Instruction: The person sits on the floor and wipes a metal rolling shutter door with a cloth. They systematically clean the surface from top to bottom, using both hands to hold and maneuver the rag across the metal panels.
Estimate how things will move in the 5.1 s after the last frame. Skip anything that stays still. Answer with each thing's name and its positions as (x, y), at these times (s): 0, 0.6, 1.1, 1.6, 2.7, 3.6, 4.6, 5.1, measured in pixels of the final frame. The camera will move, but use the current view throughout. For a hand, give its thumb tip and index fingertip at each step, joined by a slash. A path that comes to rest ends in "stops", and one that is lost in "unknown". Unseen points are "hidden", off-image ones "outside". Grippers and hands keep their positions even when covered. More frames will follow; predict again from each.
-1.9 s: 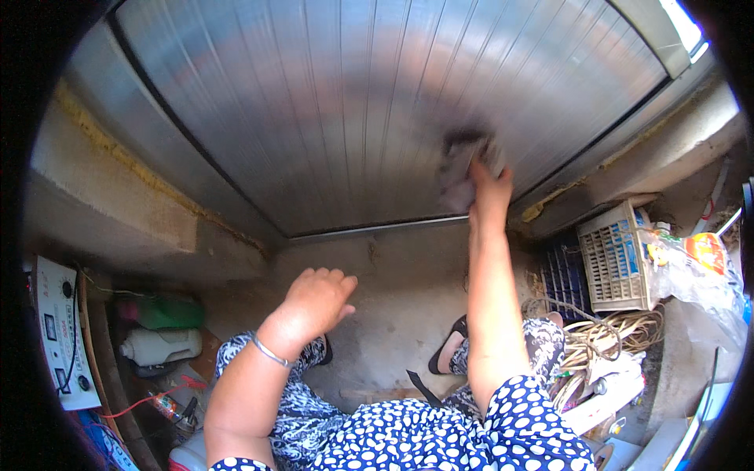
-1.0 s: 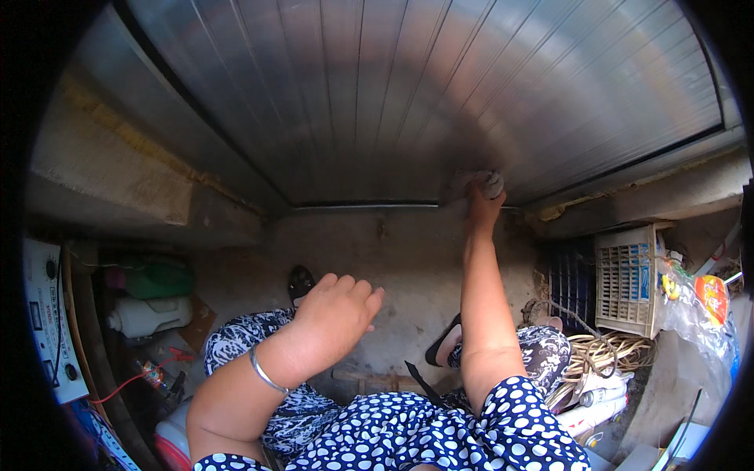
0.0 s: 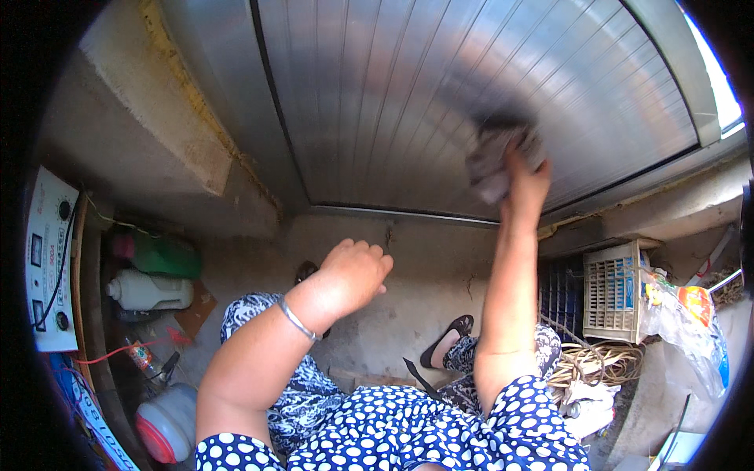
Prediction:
gray cleaning rag: (502, 159) (468, 172) (407, 226) (468, 165) (408, 208) (459, 77) (386, 204) (363, 189)
left hand: (376, 289)/(383, 263) (379, 298)/(387, 271) (380, 311)/(391, 280) (379, 294)/(382, 272) (385, 307)/(391, 282) (402, 230)/(393, 180) (395, 195)/(384, 163) (375, 179)/(373, 169)
right hand: (513, 142)/(529, 139) (462, 165)/(482, 158) (415, 218)/(415, 212) (468, 158)/(490, 145) (411, 226)/(403, 218) (535, 107)/(490, 62) (388, 211)/(405, 157) (385, 236)/(417, 161)

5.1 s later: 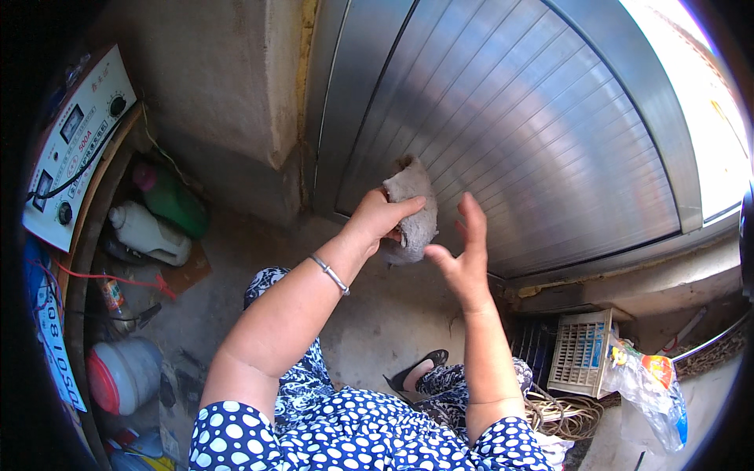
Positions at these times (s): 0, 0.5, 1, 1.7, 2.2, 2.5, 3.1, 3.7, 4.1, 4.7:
gray cleaning rag: (411, 207) (624, 119) (441, 187) (405, 237) (488, 88) (462, 66) (393, 220) (397, 188) (519, 22) (378, 169)
left hand: (426, 201)/(421, 194) (440, 222)/(438, 215) (454, 314)/(454, 299) (448, 309)/(447, 296) (445, 290)/(443, 279) (447, 301)/(444, 290) (444, 312)/(444, 298) (442, 303)/(441, 289) (437, 291)/(436, 279) (438, 303)/(438, 289)
right hand: (420, 249)/(464, 197) (605, 143)/(629, 129) (449, 207)/(430, 193) (399, 250)/(388, 236) (512, 138)/(496, 111) (466, 124)/(460, 94) (369, 225)/(358, 210) (402, 206)/(390, 193) (533, 64)/(522, 26) (385, 186)/(372, 174)

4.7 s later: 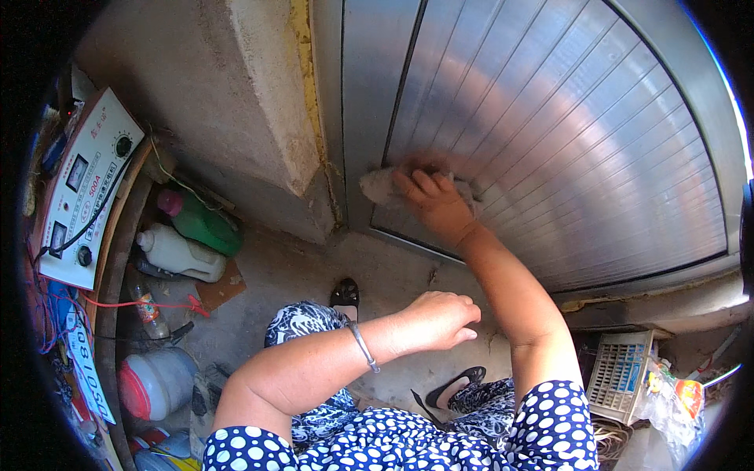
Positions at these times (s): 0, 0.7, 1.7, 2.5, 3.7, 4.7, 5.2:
gray cleaning rag: (410, 187) (476, 116) (463, 227) (585, 52) (611, 123) (514, 221) (653, 169)
left hand: (470, 336)/(472, 321) (471, 319)/(472, 304) (463, 330)/(463, 316) (460, 315)/(458, 301) (446, 312)/(450, 297) (441, 322)/(445, 307) (439, 316)/(444, 302)
right hand: (418, 206)/(404, 193) (507, 162)/(485, 140) (443, 241)/(433, 227) (614, 106)/(598, 75) (635, 165)/(627, 143) (533, 241)/(528, 232) (654, 198)/(660, 179)

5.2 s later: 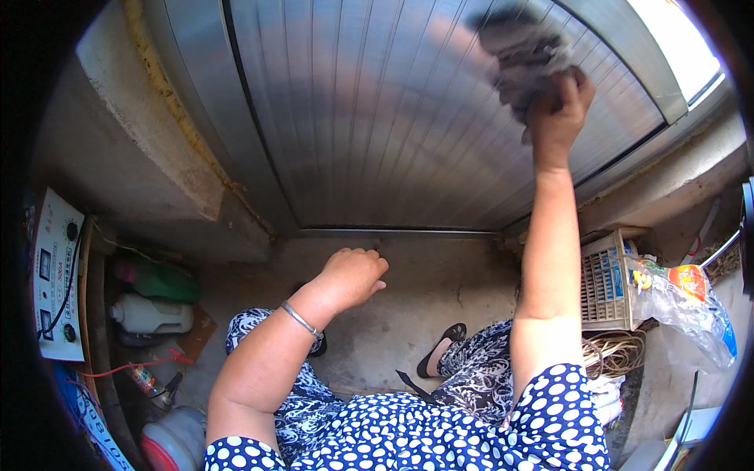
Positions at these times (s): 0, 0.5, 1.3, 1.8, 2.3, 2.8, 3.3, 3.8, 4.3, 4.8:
gray cleaning rag: (530, 65) (443, 181) (562, 72) (466, 179) (433, 212) (396, 308) (408, 303) (406, 154) (538, 41) (482, 115)
left hand: (376, 285)/(376, 270) (373, 290)/(375, 275) (374, 281)/(374, 267) (377, 286)/(376, 272) (387, 251)/(387, 229) (420, 258)/(428, 269) (426, 293)/(427, 285) (410, 175)/(402, 104) (495, 35)/(567, 43) (462, 139)/(498, 134)
right hand: (545, 92)/(542, 70) (451, 183)/(463, 175) (552, 73)/(587, 65) (455, 180)/(483, 174) (449, 229)/(443, 207) (424, 291)/(419, 275) (433, 280)/(433, 264) (448, 264)/(466, 238) (444, 270)/(444, 255) (429, 303)/(428, 292)

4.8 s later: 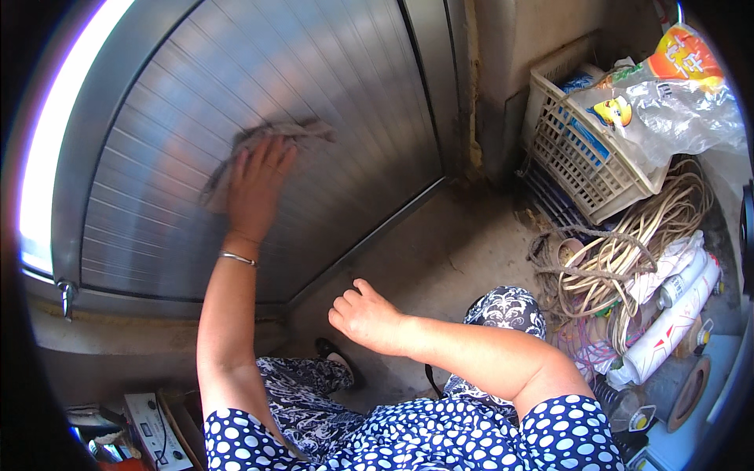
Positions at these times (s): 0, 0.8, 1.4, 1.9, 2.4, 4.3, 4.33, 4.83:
gray cleaning rag: (262, 151) (335, 237) (182, 88) (300, 180) (347, 226) (358, 207) (356, 210) (316, 171)
left hand: (272, 180)/(290, 145) (345, 244)/(353, 230) (151, 121)/(170, 73) (315, 188)/(334, 167) (353, 231)/(363, 215) (355, 214)/(370, 197) (356, 217)/(371, 200) (319, 177)/(333, 156)
right hand: (350, 323)/(343, 315) (363, 346)/(360, 341) (366, 320)/(361, 314) (366, 332)/(360, 325) (365, 342)/(361, 336) (365, 349)/(360, 341) (363, 352)/(358, 343) (361, 329)/(356, 322)

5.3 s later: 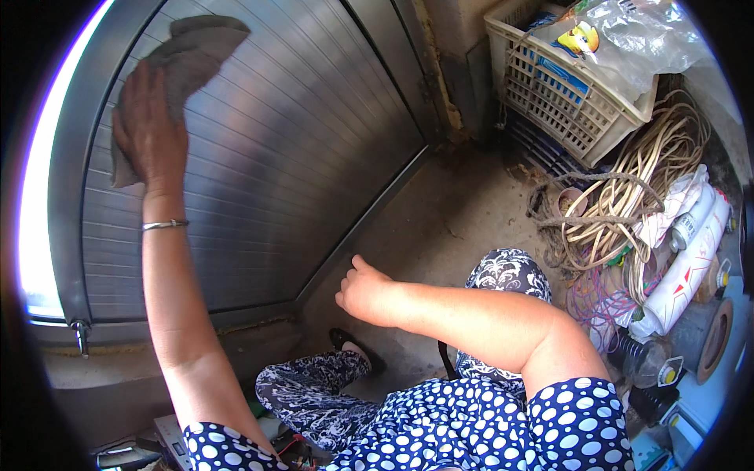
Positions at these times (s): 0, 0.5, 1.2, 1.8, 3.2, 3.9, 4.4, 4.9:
gray cleaning rag: (179, 73) (305, 152) (338, 195) (157, 77) (324, 182) (247, 62) (341, 136) (345, 152)
left hand: (170, 106)/(165, 65) (307, 161)/(324, 136) (343, 198)/(351, 180) (153, 105)/(143, 63) (328, 186)/(337, 168) (235, 92)/(241, 43) (343, 144)/(358, 123) (349, 160)/(359, 141)
right hand: (364, 305)/(355, 298) (372, 313)/(363, 306) (372, 322)/(363, 313) (369, 307)/(360, 299) (374, 324)/(362, 313) (374, 314)/(362, 302) (375, 324)/(366, 310) (379, 314)/(372, 304)

